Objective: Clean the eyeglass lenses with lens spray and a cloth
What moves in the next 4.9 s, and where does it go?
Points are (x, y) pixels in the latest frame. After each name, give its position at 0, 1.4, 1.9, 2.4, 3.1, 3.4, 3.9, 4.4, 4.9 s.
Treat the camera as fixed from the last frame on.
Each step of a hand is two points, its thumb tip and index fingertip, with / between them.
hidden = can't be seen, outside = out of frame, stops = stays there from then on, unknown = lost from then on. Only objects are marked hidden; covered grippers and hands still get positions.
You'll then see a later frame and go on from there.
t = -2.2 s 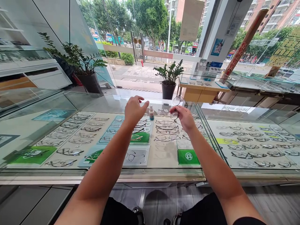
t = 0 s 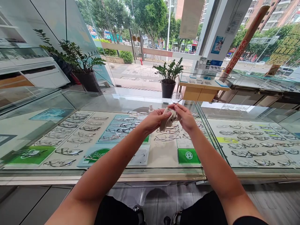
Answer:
left hand: (173, 112)/(173, 117) (172, 113)/(172, 113) (175, 115)/(174, 119) (178, 117)/(174, 116) (172, 109)/(170, 114) (172, 109)/(170, 117) (174, 115)/(173, 118) (177, 115)/(173, 114) (172, 108)/(172, 116)

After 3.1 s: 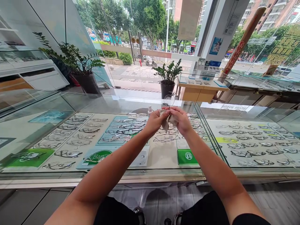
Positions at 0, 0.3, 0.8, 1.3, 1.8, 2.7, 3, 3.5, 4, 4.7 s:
thin-framed eyeglasses: (170, 109) (170, 110) (171, 112) (171, 111) (171, 112) (167, 112) (168, 113) (169, 115) (167, 116) (167, 117)
left hand: (171, 110)/(169, 115) (171, 110)/(169, 118) (173, 115)/(172, 119) (176, 116)/(172, 115) (170, 109)/(171, 116) (163, 103)/(165, 112) (164, 105)/(164, 112) (170, 112)/(167, 110) (164, 104)/(162, 113) (171, 112)/(162, 112)
right hand: (169, 109)/(168, 110) (170, 109)/(170, 111) (172, 107)/(172, 110) (171, 107)/(170, 110) (172, 107)/(172, 109) (168, 114)/(170, 116) (169, 113)/(170, 116) (168, 112)/(170, 116) (165, 115)/(168, 119) (165, 116)/(170, 119)

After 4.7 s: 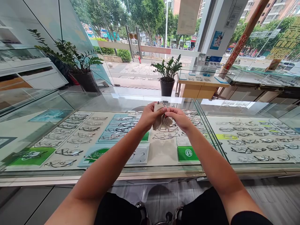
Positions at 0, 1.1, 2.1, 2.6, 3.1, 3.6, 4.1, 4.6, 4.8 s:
thin-framed eyeglasses: (165, 115) (164, 112) (163, 112) (164, 110) (162, 113) (163, 108) (165, 107) stops
beige cleaning cloth: (160, 116) (161, 114) (160, 114) (163, 112) (158, 115) (151, 109) (154, 111) (154, 111) (153, 108)
left hand: (169, 109)/(161, 109) (168, 106)/(163, 109) (166, 104)/(161, 110) (162, 101)/(163, 107) (162, 100)/(158, 111) (154, 95)/(156, 104) (169, 111)/(163, 99) (171, 115)/(165, 100) (168, 110)/(159, 97)
right hand: (164, 113)/(169, 116) (162, 113)/(162, 115) (162, 113)/(162, 115) (166, 109)/(166, 111) (159, 114)/(159, 117) (173, 103)/(173, 105) (174, 107)/(175, 111) (174, 110)/(175, 114) (176, 107)/(174, 104)

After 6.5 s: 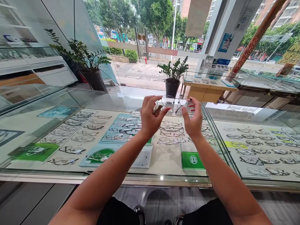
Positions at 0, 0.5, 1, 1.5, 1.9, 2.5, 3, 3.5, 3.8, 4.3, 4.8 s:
left hand: (171, 108)/(163, 98) (168, 106)/(161, 94) (168, 106)/(159, 94) (169, 107)/(159, 95) (170, 107)/(158, 95) (169, 107)/(157, 96) (167, 106)/(159, 97) (168, 106)/(159, 98) (168, 106)/(158, 99) (169, 106)/(158, 96) (168, 106)/(157, 95)

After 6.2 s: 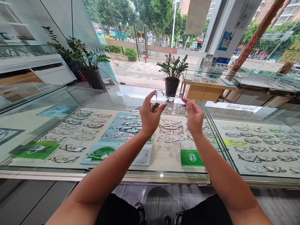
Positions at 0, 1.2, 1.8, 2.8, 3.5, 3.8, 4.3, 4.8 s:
thin-framed eyeglasses: (169, 99) (170, 103) (173, 106) (177, 109) (181, 111) (179, 108) (174, 105) (171, 110)
beige cleaning cloth: (155, 107) (157, 108) (159, 108) (167, 113) (174, 123) (172, 121) (163, 111) (162, 111)
left hand: (167, 103)/(157, 92) (168, 105)/(159, 94) (170, 108)/(163, 98) (175, 114)/(173, 115) (181, 123)/(179, 122) (177, 119)/(177, 119) (164, 111)/(167, 110) (162, 112)/(165, 114)
right hand: (187, 102)/(183, 99) (186, 102)/(182, 102) (186, 103)/(184, 104) (178, 106)/(179, 106) (184, 104)/(183, 105) (183, 104)/(180, 105) (181, 105)/(183, 108) (178, 112)/(175, 116)

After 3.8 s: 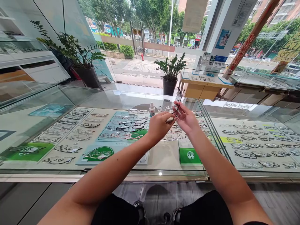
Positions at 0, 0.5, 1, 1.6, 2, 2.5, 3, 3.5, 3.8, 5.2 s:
thin-framed eyeglasses: (177, 106) (172, 104) (169, 109) (169, 111) (168, 111) (169, 110) (171, 109) (167, 109) (166, 110) hidden
beige cleaning cloth: (170, 119) (160, 110) (160, 110) (157, 106) (157, 106) (158, 107) (160, 107) (166, 151) (167, 157) hidden
left hand: (175, 118)/(175, 118) (162, 109)/(165, 109) (160, 111)/(163, 112) (161, 105)/(161, 105) (160, 106)/(161, 105) (161, 106)/(161, 106) (167, 108)/(166, 110) (179, 158)/(181, 153) (183, 159)/(181, 156) (166, 158)/(162, 162)
right hand: (180, 103)/(178, 103) (179, 104)/(181, 107) (176, 111)/(173, 114) (172, 115)/(171, 114) (169, 119)/(168, 118) (174, 119)/(169, 118) (177, 113)/(173, 111) (171, 111)/(168, 117) (171, 109)/(168, 114) (174, 174)/(158, 159)

